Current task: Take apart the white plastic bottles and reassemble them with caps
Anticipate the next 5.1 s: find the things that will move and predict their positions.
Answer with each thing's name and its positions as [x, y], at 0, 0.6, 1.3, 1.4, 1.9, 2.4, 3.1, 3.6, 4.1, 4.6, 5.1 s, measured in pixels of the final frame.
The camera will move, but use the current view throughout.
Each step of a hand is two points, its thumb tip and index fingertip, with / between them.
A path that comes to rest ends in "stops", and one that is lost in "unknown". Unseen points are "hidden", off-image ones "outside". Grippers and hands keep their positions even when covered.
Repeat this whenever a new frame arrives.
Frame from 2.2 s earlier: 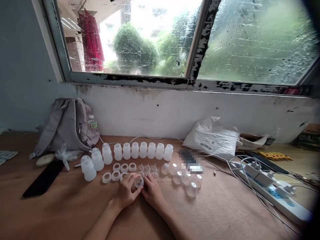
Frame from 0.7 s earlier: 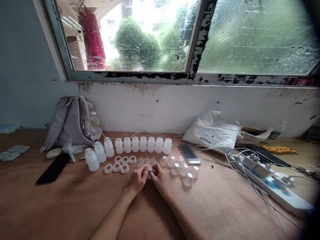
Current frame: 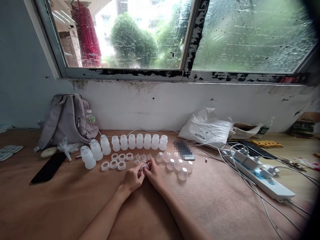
white plastic bottle: [116, 143] [116, 143] [116, 143] [116, 143] [116, 143] [116, 143] [116, 142] [141, 171] [142, 166] [141, 169] [141, 170]
white screw ring: [146, 168] [144, 168] [138, 164] [137, 164] [138, 164] [141, 163] [144, 161] [146, 160] [147, 159] [150, 162] [149, 164]
clear silicone nipple: [146, 168] [143, 166] [141, 165] [141, 164] [141, 164] [144, 163] [147, 162] [148, 161] [150, 158] [153, 161] [153, 163]
left hand: [141, 172]/[145, 163] [142, 172]/[146, 164] [138, 165]/[140, 163] [138, 166]/[140, 163] [139, 161]/[140, 164] [141, 161]/[141, 160] [117, 141]/[116, 140] [138, 166]/[141, 161] [147, 171]/[142, 160] [143, 172]/[143, 161] [143, 175]/[144, 162]
right hand: [146, 168]/[146, 165] [146, 169]/[145, 166] [145, 164]/[143, 164] [144, 164]/[143, 164] [144, 163]/[144, 167] [148, 161]/[148, 165] [150, 160]/[150, 163] [152, 159]/[151, 161] [154, 159]/[154, 159] [158, 158]/[157, 160] [157, 158]/[156, 163]

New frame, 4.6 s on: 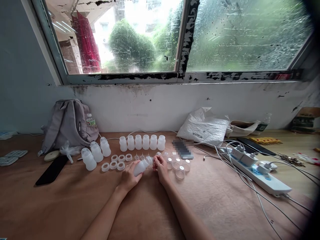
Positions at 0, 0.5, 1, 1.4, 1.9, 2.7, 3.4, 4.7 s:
white screw ring: [147, 162] [147, 164] [147, 165] [147, 165] [147, 165] [146, 163] [142, 160] [151, 168]
clear silicone nipple: [151, 160] [150, 162] [151, 163] [150, 162] [150, 162] [148, 160] [145, 157] [154, 166]
clear plastic cap: [158, 155] [158, 155] [158, 155] [158, 155] [158, 155] [158, 155] [158, 155] [155, 166]
left hand: [141, 172]/[141, 161] [141, 174]/[142, 162] [142, 175]/[143, 163] [143, 174]/[143, 163] [144, 173]/[143, 164] [144, 172]/[145, 164] [140, 170]/[137, 160] [145, 179]/[145, 166]
right hand: [155, 157]/[154, 159] [154, 157]/[154, 162] [153, 157]/[156, 165] [153, 158]/[154, 163] [151, 159]/[149, 161] [148, 161]/[145, 157] [160, 158]/[158, 150] [156, 158]/[156, 162]

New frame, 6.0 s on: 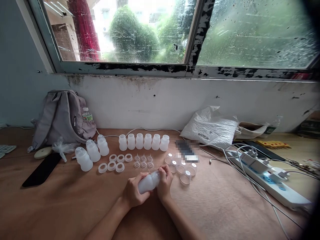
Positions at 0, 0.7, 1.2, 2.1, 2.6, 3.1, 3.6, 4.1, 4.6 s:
white plastic bottle: [146, 184] [146, 178] [144, 174] [131, 169] [112, 143] [113, 143] [113, 147] stops
white screw ring: [155, 178] [154, 172] [144, 165] [130, 159] [111, 135] [112, 135] [112, 139] stops
clear silicone nipple: [159, 175] [157, 170] [144, 160] hidden hidden hidden hidden hidden hidden
clear plastic cap: [160, 175] [157, 170] [144, 160] [130, 154] [111, 132] [111, 132] [111, 136] stops
left hand: [150, 192]/[150, 176] [149, 185]/[148, 170] [147, 179]/[143, 163] [131, 156]/[132, 149] [112, 133]/[112, 129] [113, 134]/[112, 132] [113, 137]/[112, 134] [124, 163]/[122, 162] [129, 165]/[129, 165]
right hand: [160, 168]/[160, 173] [158, 163]/[156, 163] [158, 164]/[158, 155] [150, 169]/[147, 168] [145, 176]/[143, 175] [144, 178]/[142, 175] [144, 178]/[141, 176] [150, 171]/[146, 164] [152, 167]/[152, 162]

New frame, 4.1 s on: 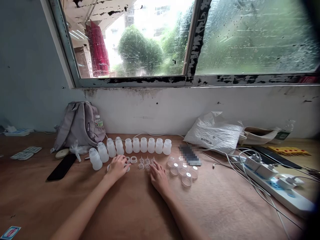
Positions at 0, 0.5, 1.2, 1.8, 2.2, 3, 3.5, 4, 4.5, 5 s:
white screw ring: [126, 168] [125, 167] [145, 172] [147, 175] [147, 174] [150, 174] [149, 172] [142, 169] stops
clear silicone nipple: hidden [154, 167] [152, 170] [150, 173] [149, 173] [150, 174] [149, 172] [146, 168] [146, 171] [147, 168]
left hand: [130, 163]/[127, 163] [134, 165]/[134, 165] [148, 175]/[149, 165] [146, 170]/[147, 172] [144, 168]/[147, 167] [147, 179]/[151, 170] [147, 176]/[150, 171] [143, 166]/[144, 166] [144, 166]/[144, 173] [139, 158]/[139, 160]
right hand: [153, 172]/[149, 165] [155, 168]/[155, 164] [158, 171]/[155, 165] [154, 175]/[149, 169] [150, 174]/[150, 174] [152, 174]/[155, 175] [151, 172]/[153, 175] [151, 169]/[148, 167] [147, 173]/[147, 177] [150, 172]/[149, 176]

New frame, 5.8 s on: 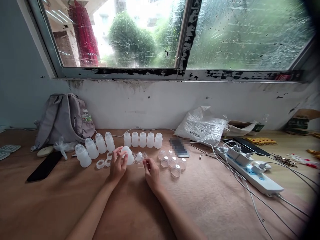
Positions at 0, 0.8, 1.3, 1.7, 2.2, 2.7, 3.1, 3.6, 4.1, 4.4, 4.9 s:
white plastic bottle: [127, 156] [134, 162] [132, 163] [133, 164] [135, 167] [135, 166] [133, 163] [133, 165] [135, 167] [136, 168] [140, 171]
white screw ring: [138, 158] [141, 159] [139, 161] [141, 160] [142, 162] [142, 161] [139, 158] [140, 159] [143, 162] [144, 163] [147, 164]
clear silicone nipple: [142, 159] [145, 158] [144, 161] [144, 159] [145, 161] [145, 159] [143, 155] [144, 156] [148, 160] [148, 161] [151, 163]
clear plastic cap: [165, 162] [165, 162] [165, 162] [165, 162] [165, 162] [165, 162] [161, 159] [157, 155] [148, 160] [148, 161] [152, 163]
left hand: [126, 156]/[127, 152] [135, 166]/[132, 154] [131, 166]/[133, 158] [134, 169]/[135, 157] [138, 170]/[139, 162] [138, 169]/[137, 159] [134, 167]/[133, 156] [135, 168]/[134, 157] [136, 171]/[137, 159] [137, 172]/[138, 160] [140, 174]/[141, 162]
right hand: [145, 161]/[143, 163] [149, 160]/[147, 158] [147, 160]/[147, 165] [147, 159]/[144, 158] [146, 158]/[141, 156] [144, 160]/[142, 156] [160, 161]/[158, 151] [160, 152]/[161, 152] [152, 156]/[150, 156] [151, 157]/[151, 158] [152, 159]/[152, 161]

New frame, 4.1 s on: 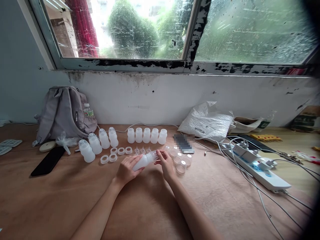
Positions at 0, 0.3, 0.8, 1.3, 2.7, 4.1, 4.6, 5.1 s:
white plastic bottle: [141, 163] [141, 164] [145, 167] [145, 164] [132, 144] [122, 138] stops
white screw ring: [149, 158] [150, 159] [153, 160] [152, 158] [131, 135] [122, 132] stops
clear plastic cap: [154, 156] [155, 157] [158, 159] [156, 156] [131, 131] [121, 128] stops
white screw ring: [113, 158] [113, 158] [113, 158] [113, 158] [113, 158] hidden [113, 158] [141, 163]
left hand: [142, 167]/[143, 155] [143, 168]/[143, 156] [146, 170]/[147, 158] [147, 168]/[146, 155] [133, 134]/[131, 130] [123, 146]/[123, 146] [115, 159]/[114, 158] [140, 167]/[141, 162]
right hand: [158, 152]/[156, 152] [158, 153]/[157, 154] [159, 156]/[158, 157] [158, 154]/[157, 152] [160, 152]/[158, 150] [148, 159]/[146, 156] [144, 161]/[144, 159] [149, 160]/[147, 158]

